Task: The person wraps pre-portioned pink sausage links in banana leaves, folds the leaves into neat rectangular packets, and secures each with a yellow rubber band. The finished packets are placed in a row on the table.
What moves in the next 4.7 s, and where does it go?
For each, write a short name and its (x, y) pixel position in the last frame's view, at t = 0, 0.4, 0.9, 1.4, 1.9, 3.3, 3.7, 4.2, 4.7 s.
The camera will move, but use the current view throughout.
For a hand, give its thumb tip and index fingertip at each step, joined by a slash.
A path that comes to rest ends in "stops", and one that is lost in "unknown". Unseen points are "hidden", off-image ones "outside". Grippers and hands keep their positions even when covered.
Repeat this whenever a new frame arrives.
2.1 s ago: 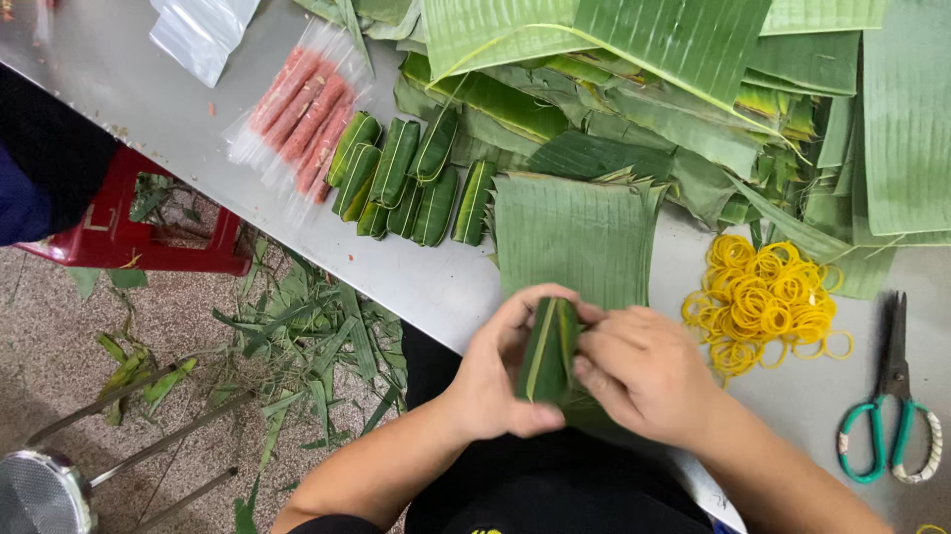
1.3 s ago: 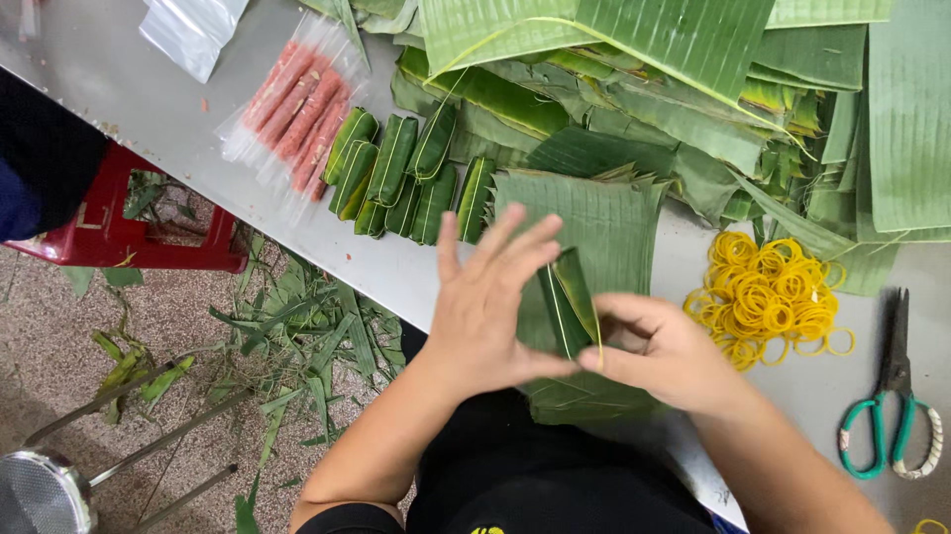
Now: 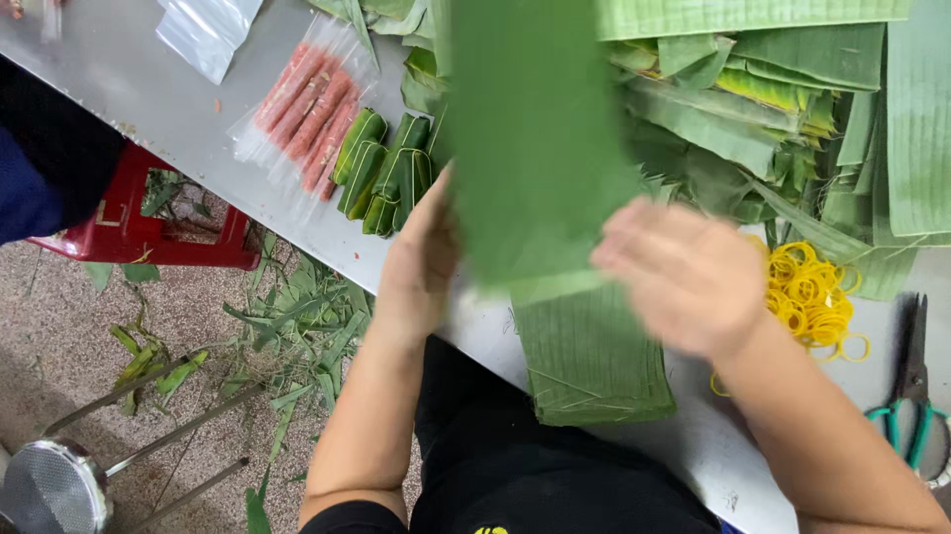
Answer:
dark green banana leaf: (532, 141) (511, 196) (294, 220) (364, 193) (380, 263) (141, 333) (517, 385) (553, 416) (594, 254)
left hand: (442, 234)/(451, 177) (497, 239)/(521, 221) (298, 197)/(324, 200) (448, 241)/(484, 259) (322, 237)/(349, 202) outside/(8, 317) (507, 313)/(541, 301) (593, 378)/(586, 367) (426, 200)/(411, 166)
right hand: (640, 257)/(605, 249) (612, 292)/(623, 291) (723, 237)/(667, 212) (552, 368)/(567, 316) (750, 215)/(736, 208) (519, 431)/(512, 391) (584, 318)/(576, 269) (577, 358)/(600, 332) (636, 329)/(631, 305)

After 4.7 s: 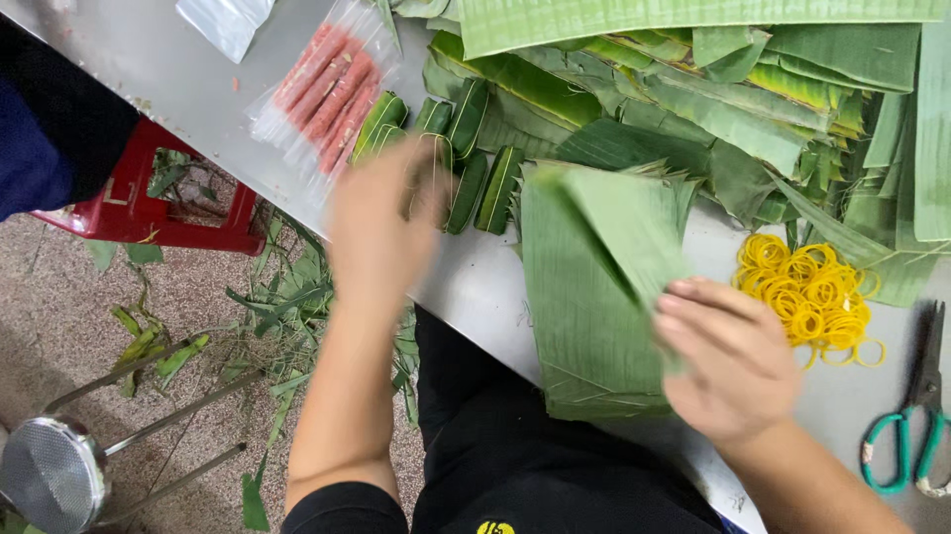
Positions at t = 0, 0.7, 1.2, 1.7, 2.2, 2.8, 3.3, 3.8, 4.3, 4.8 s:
dark green banana leaf: (617, 245) (608, 262) (613, 264) (618, 253) (608, 238) (589, 278) (607, 250) (607, 241) hidden hidden
pink sausage in plastic: hidden (476, 187) (600, 309) (610, 308) hidden hidden hidden hidden hidden hidden
banana leaf wrapper: (587, 319) (587, 319) (587, 319) (587, 319) (587, 319) (631, 364) (608, 291) (600, 270) (602, 225) (604, 225)
left hand: (442, 188)/(429, 153) (494, 229)/(488, 174) (562, 307)/(537, 315) (595, 339)/(594, 309) (594, 299)/(593, 277) (587, 386)/(602, 365) (586, 289)/(580, 276) (589, 270)/(589, 250) (586, 241)/(584, 221) (586, 248)/(585, 212)
right hand: (652, 325)/(649, 299) (592, 336)/(590, 281) (642, 316)/(656, 333) (632, 342)/(630, 304) (619, 303)/(621, 273) (619, 341)/(606, 299) (612, 334)/(608, 295) (608, 287)/(607, 262) (609, 240)/(612, 221) (609, 245)/(610, 206)

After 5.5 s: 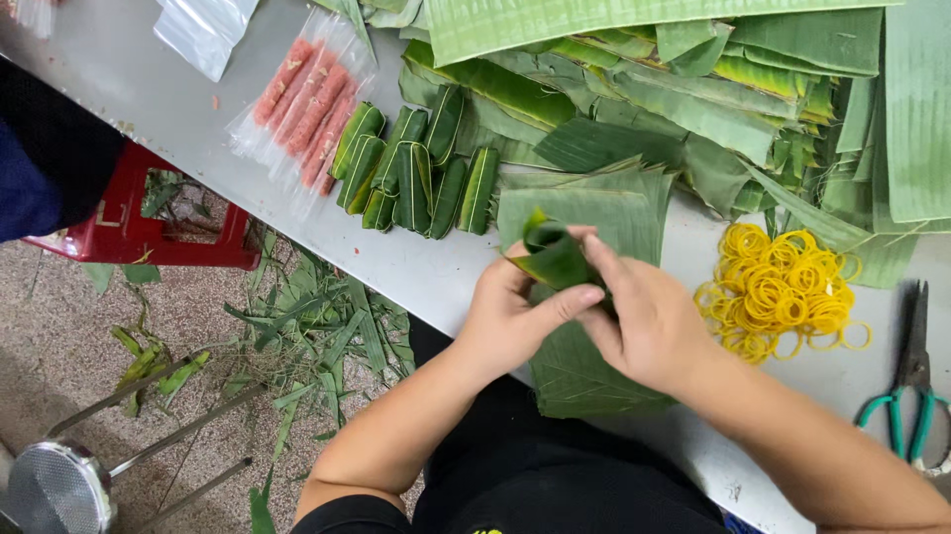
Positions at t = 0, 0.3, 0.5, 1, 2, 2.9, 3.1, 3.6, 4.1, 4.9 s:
banana leaf wrapper: (562, 264) (565, 303) (577, 316) (574, 334) (585, 329) (609, 371) (587, 355) (597, 369) (565, 347) (477, 250)
yellow rubber band: hidden hidden hidden hidden hidden hidden hidden (822, 290) (576, 339) (548, 307)
left hand: (591, 295)/(586, 232) (577, 321)/(574, 242) (582, 336)/(582, 250) (574, 398)/(588, 277) (588, 380)/(580, 278) (614, 411)/(614, 315) (594, 412)/(571, 290) (596, 433)/(596, 302) (533, 409)/(590, 289) (498, 294)/(513, 226)
right hand: (570, 305)/(586, 232) (577, 374)/(570, 304) (583, 385)/(579, 317) (589, 383)/(578, 318) (619, 374)/(605, 330) (636, 325)/(628, 306) (766, 279)/(791, 264) (797, 273)/(804, 277) (625, 343)/(620, 344) (589, 435)/(599, 403)

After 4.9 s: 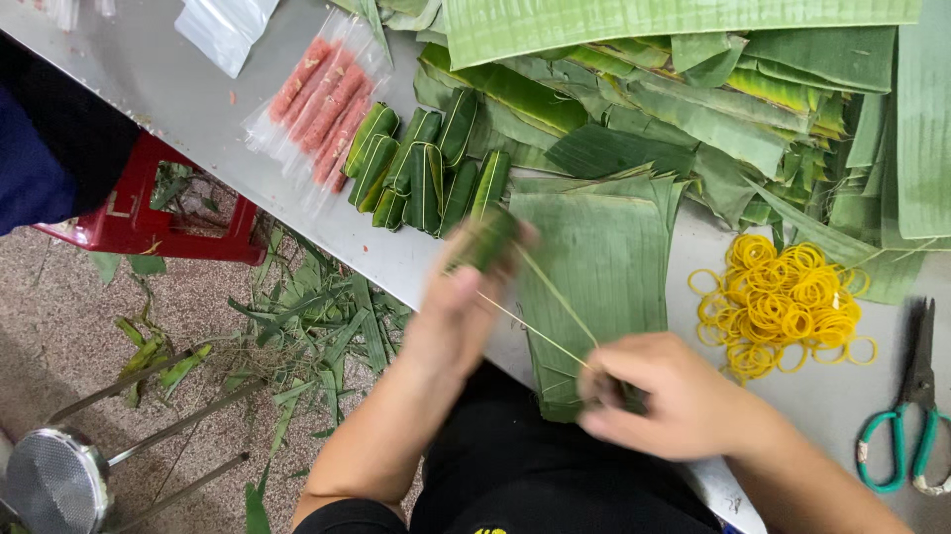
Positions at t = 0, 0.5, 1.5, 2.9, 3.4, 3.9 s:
banana leaf wrapper: (484, 245) (585, 339) (459, 183) hidden (465, 189) (465, 189)
yellow rubber band: (553, 304) (627, 350) hidden hidden hidden hidden
large pale banana leaf: (669, 19) (669, 19) (669, 19) (679, 116) (748, 69) (694, 47)
banana leaf strip: hidden hidden hidden hidden (144, 170) (528, 202)
left hand: (505, 289)/(520, 223) (605, 396)/(568, 276) (471, 252)/(469, 200) (452, 182)/(511, 168) (186, 193)/(206, 180) (504, 332)/(496, 263)
right hand: (590, 433)/(601, 401) (613, 371)/(576, 320) (544, 102)/(512, 112) (640, 216)/(631, 219) (713, 130)/(681, 148) (618, 96)/(508, 111)

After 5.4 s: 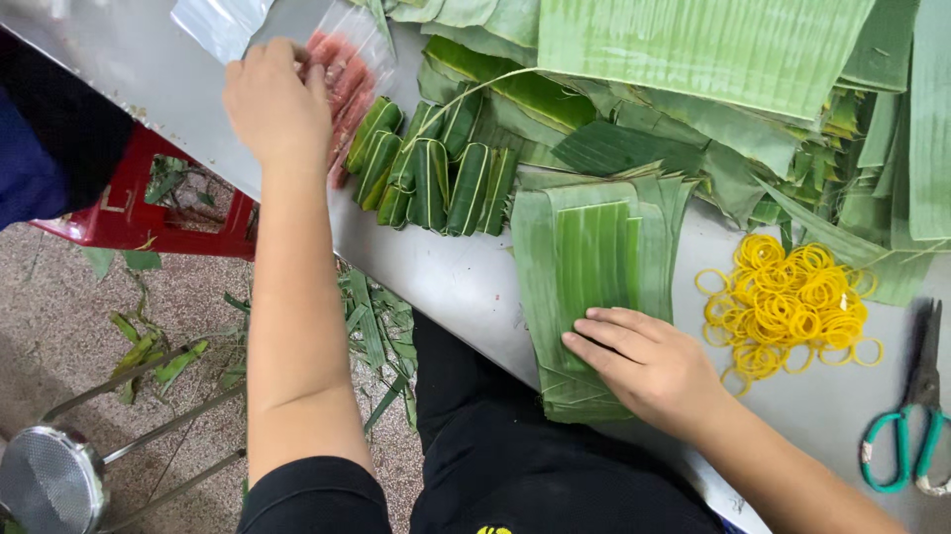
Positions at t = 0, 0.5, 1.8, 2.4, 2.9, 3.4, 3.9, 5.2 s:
banana leaf strip: (594, 264) (588, 274) (599, 249) (592, 221) (583, 262) hidden hidden hidden
pink sausage in plastic: (319, 56) (446, 189) hidden hidden hidden hidden hidden hidden
banana leaf wrapper: (565, 371) (565, 371) (565, 371) (565, 371) (622, 356) (590, 294) (602, 276) (584, 299)
left hand: (319, 65)/(304, 60) (443, 217)/(443, 186) (586, 337)/(597, 309) (583, 265)/(580, 244) (581, 371)/(593, 355) (583, 283)/(573, 271) (590, 288)/(588, 265) (577, 314)/(598, 282)
right hand: (596, 360)/(570, 337) (588, 352)/(579, 295) (617, 334)/(617, 303) (613, 268)/(614, 241) (614, 310)/(601, 271) (614, 318)/(614, 281) (609, 293)/(612, 265) (615, 311)/(591, 258)

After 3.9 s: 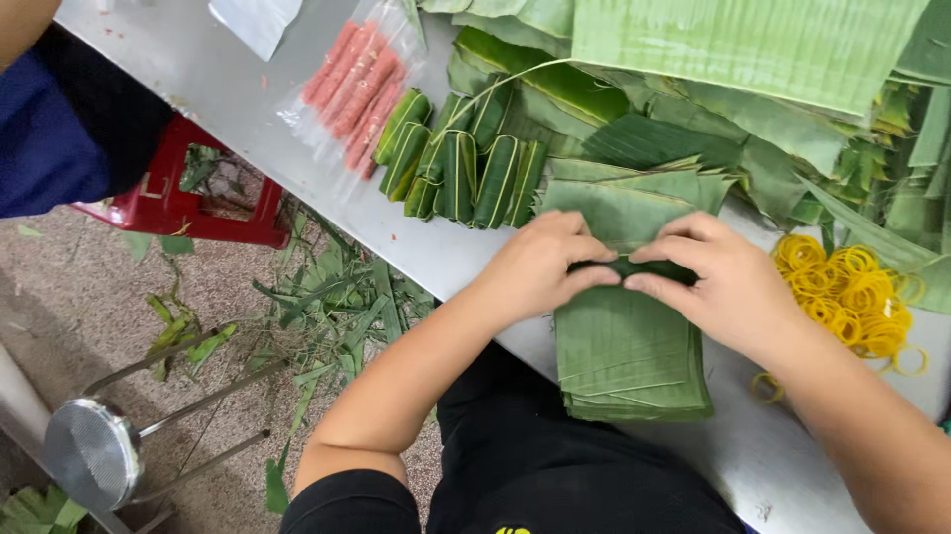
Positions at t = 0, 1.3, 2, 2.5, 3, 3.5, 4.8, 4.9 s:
banana leaf wrapper: (624, 268) (605, 291) (647, 314) (669, 371) (670, 362) (671, 353) (641, 350) (636, 339)
yellow rubber band: hidden hidden hidden hidden hidden hidden (769, 323) (689, 331)
left hand: (612, 280)/(611, 257) (597, 305)/(620, 274) (625, 382)/(636, 256) (631, 369)/(656, 317) (627, 368)/(660, 359) (616, 391)/(682, 309) (603, 408)/(652, 279) (606, 406)/(644, 268)
right hand: (631, 286)/(635, 258) (637, 304)/(613, 250) (653, 370)/(639, 298) (641, 375)/(638, 351) (607, 390)/(629, 341) (692, 328)/(672, 315) (773, 310)/(745, 314) (707, 321)/(696, 314)

